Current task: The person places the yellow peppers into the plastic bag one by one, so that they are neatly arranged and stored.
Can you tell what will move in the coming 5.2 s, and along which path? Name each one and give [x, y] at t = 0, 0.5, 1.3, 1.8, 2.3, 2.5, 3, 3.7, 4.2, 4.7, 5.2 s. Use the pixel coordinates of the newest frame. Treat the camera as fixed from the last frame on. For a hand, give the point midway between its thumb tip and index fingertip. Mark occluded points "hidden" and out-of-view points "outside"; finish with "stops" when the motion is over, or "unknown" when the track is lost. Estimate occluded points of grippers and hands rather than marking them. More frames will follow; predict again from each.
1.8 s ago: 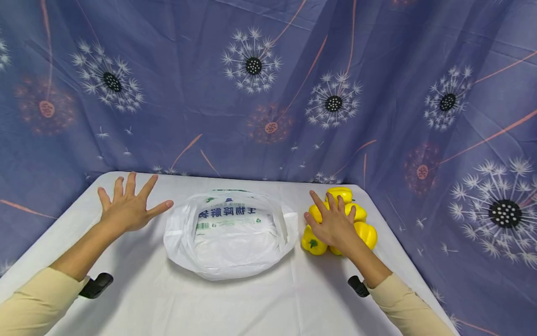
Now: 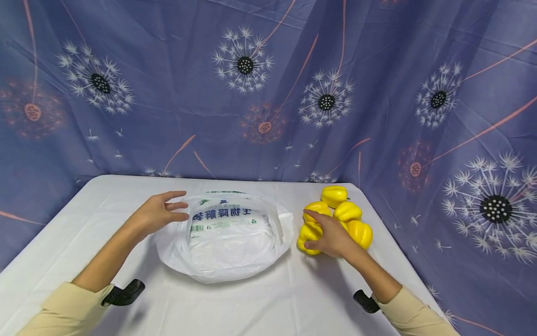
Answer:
yellow bell pepper: [310, 240] [310, 240] [309, 239] [309, 240] [309, 240] [309, 241] [310, 241] [310, 237] [311, 232] [298, 230] [277, 218]
right hand: [306, 230] [306, 232] [308, 239] [309, 240] [312, 239] [309, 241] [307, 243] [310, 238] [310, 235] [297, 231] [278, 219]

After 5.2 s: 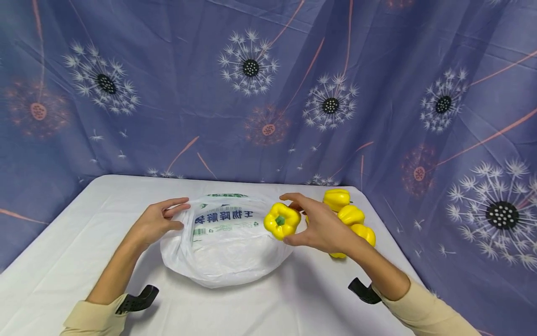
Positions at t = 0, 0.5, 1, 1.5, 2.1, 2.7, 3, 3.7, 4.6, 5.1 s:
yellow bell pepper: [282, 220] [259, 218] [246, 221] [230, 224] [220, 228] [218, 231] [217, 231] [216, 229] [216, 229] [215, 225]
right hand: [282, 221] [262, 222] [248, 223] [230, 225] [216, 223] [210, 226] [209, 227] [214, 225] stops

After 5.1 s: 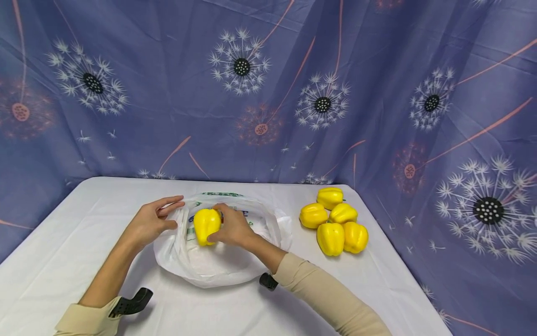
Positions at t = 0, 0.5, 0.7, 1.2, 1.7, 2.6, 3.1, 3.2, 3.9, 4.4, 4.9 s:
right hand: [208, 225] [205, 224] [205, 224] [213, 220] [233, 216] [294, 212] [316, 220] [319, 222] [332, 232] [334, 238] [333, 240]

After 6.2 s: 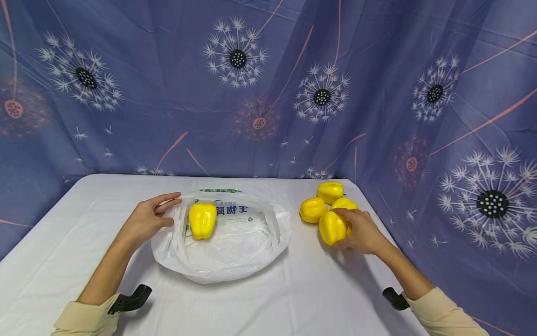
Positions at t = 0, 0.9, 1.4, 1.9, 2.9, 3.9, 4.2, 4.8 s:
yellow bell pepper: [332, 228] [326, 209] [311, 198] [295, 190] [254, 197] [233, 217] [230, 220] [228, 219]
right hand: [335, 229] [329, 209] [314, 198] [296, 191] [255, 198] [231, 218] [229, 219] [226, 220]

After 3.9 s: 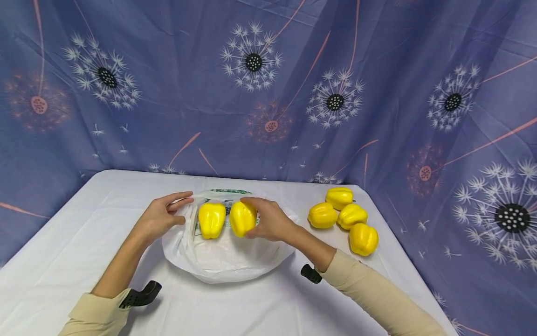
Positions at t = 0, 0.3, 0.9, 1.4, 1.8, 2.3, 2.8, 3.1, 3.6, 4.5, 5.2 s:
right hand: [242, 219] [239, 220] [236, 221] [232, 220] [230, 221] [230, 221] [230, 221] [231, 220] [231, 219] [240, 217] [264, 209]

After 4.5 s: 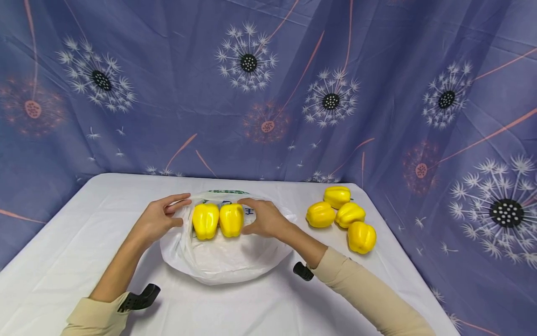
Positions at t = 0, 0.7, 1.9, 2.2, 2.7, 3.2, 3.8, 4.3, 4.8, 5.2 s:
right hand: [238, 218] [262, 209] [316, 205] [321, 207] [320, 209] [318, 211] [316, 213] stops

